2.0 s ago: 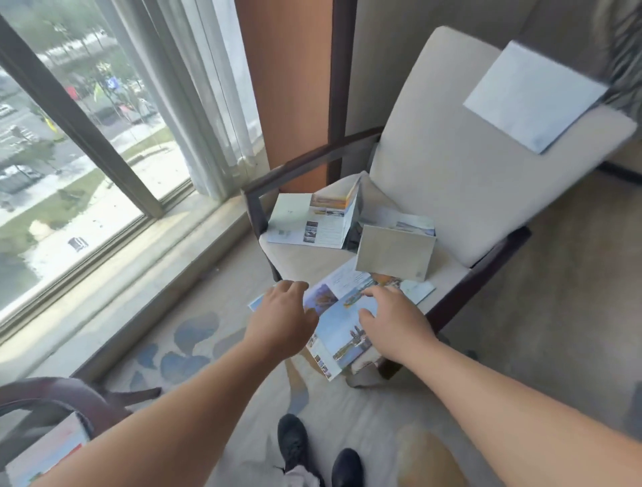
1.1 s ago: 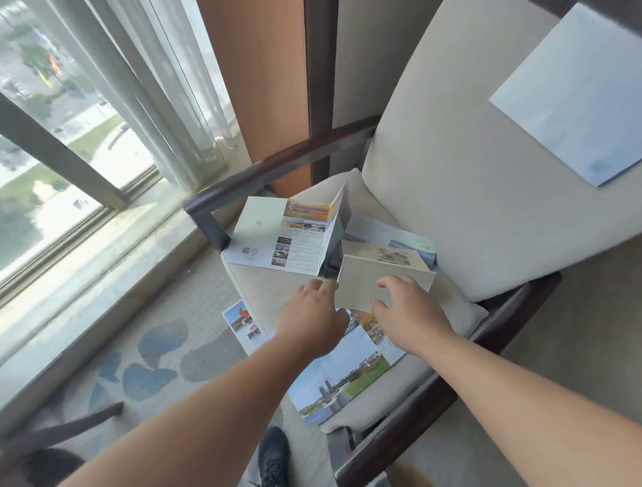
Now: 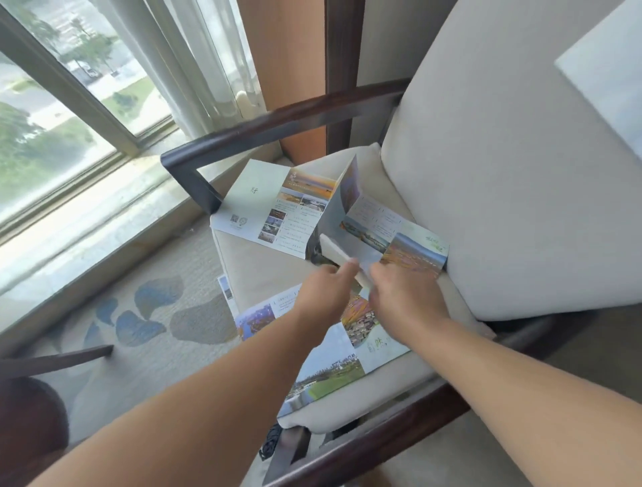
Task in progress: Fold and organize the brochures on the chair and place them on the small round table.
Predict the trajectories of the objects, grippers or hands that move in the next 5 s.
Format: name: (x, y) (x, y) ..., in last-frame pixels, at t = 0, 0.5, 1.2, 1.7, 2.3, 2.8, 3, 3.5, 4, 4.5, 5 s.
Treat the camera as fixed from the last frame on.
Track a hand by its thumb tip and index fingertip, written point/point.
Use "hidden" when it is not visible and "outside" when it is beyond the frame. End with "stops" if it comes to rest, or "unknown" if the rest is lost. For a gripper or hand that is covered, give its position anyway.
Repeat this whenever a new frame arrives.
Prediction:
beige booklet with food illustration: (346, 263) (278, 291) outside outside outside outside outside outside outside outside hidden
left hand: (353, 262)/(352, 279) (218, 259)/(233, 246) outside outside outside outside outside outside outside outside outside
right hand: (380, 283)/(377, 284) (291, 223)/(292, 236) outside outside outside outside outside outside outside outside outside

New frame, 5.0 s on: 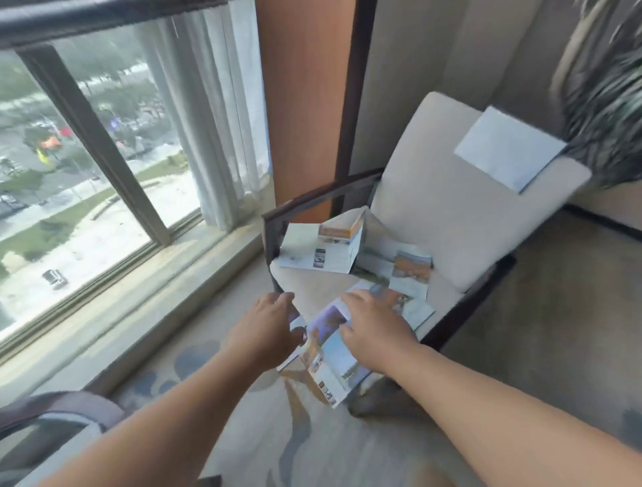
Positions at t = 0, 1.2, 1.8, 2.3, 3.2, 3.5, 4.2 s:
pale blue illustrated booklet: (510, 148) (510, 148) (519, 136) (465, 128) outside outside outside
left hand: (302, 324)/(292, 291) (519, 151)/(504, 133) (521, 121)/(491, 125) (461, 117)/(461, 105) outside outside outside
right hand: (344, 318)/(341, 308) (540, 141)/(535, 130) (549, 131)/(541, 129) (486, 97)/(479, 105) outside outside outside

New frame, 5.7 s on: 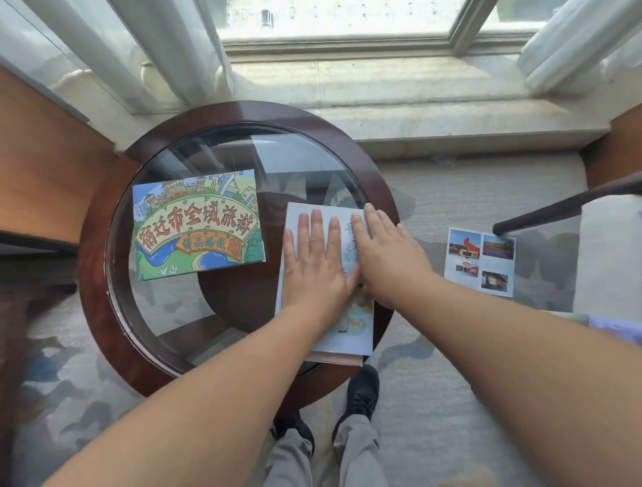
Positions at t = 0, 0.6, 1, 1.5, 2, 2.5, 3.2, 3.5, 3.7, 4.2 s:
left hand: (359, 264)/(327, 217) (369, 333)/(330, 265) (358, 344)/(331, 269) (480, 345)/(469, 304) outside outside outside outside outside outside
right hand: (362, 286)/(357, 209) (354, 309)/(346, 239) (349, 309)/(347, 242) outside outside outside outside outside outside outside

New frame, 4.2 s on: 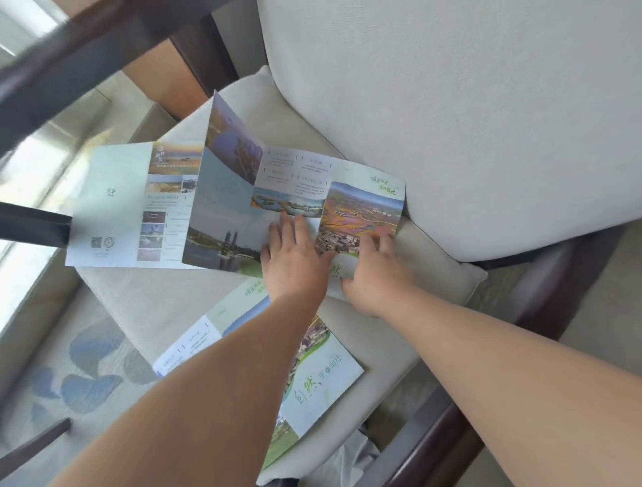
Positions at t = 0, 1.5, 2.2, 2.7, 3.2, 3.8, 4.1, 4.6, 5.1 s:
fold-out brochure with landscape photos: (236, 201) outside hidden hidden hidden hidden hidden outside outside
left hand: (331, 247)/(296, 212) outside unknown
right hand: (344, 276)/(366, 229) outside unknown

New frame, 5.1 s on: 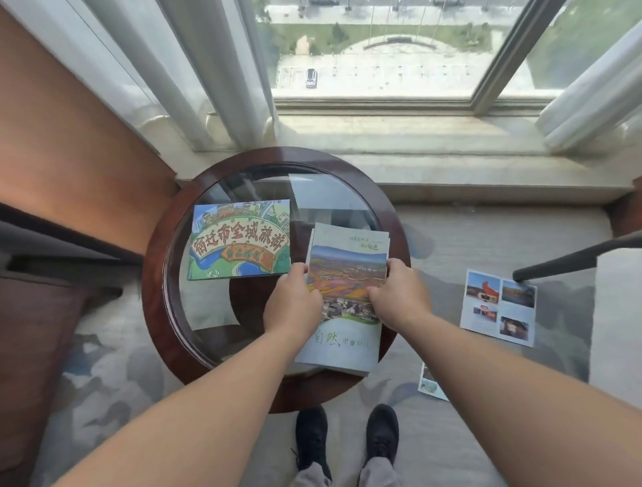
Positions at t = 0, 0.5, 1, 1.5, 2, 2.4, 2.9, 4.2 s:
fold-out brochure with landscape photos: (431, 384) (431, 384) (431, 384) (431, 384) (431, 384) (431, 384) (431, 384) (457, 366)
left hand: (312, 286)/(311, 269) (313, 282)/(308, 265) (374, 262)/(346, 228) (371, 326)/(352, 279) (363, 349)/(343, 287) (368, 346)/(345, 283) (497, 399)/(497, 364) (443, 380)/(451, 370)
right hand: (370, 285)/(380, 271) (371, 286)/(382, 263) (366, 297)/(368, 230) (370, 290)/(370, 229) (360, 320)/(364, 254) (361, 323)/(379, 263) (531, 445)/(543, 409) (468, 387)/(476, 381)

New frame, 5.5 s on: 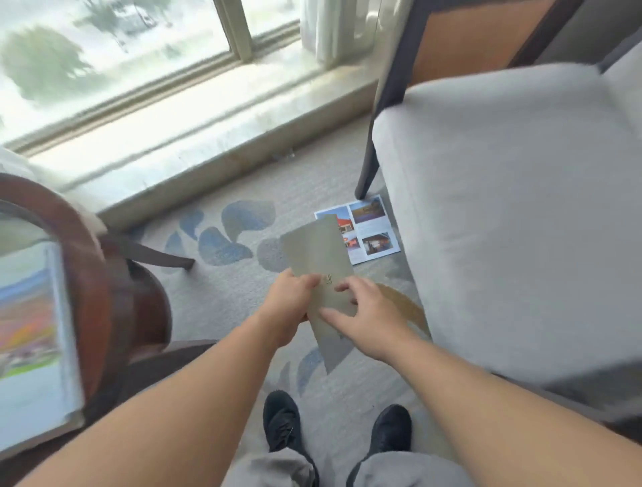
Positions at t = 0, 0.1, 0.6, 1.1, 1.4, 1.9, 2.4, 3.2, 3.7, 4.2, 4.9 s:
fold-out brochure with landscape photos: (323, 289) (325, 274) hidden hidden hidden hidden hidden outside outside outside (19, 350)
left hand: (319, 282)/(328, 275) (309, 262)/(318, 256) unknown
right hand: (319, 308)/(331, 290) (345, 276)/(365, 251) outside unknown

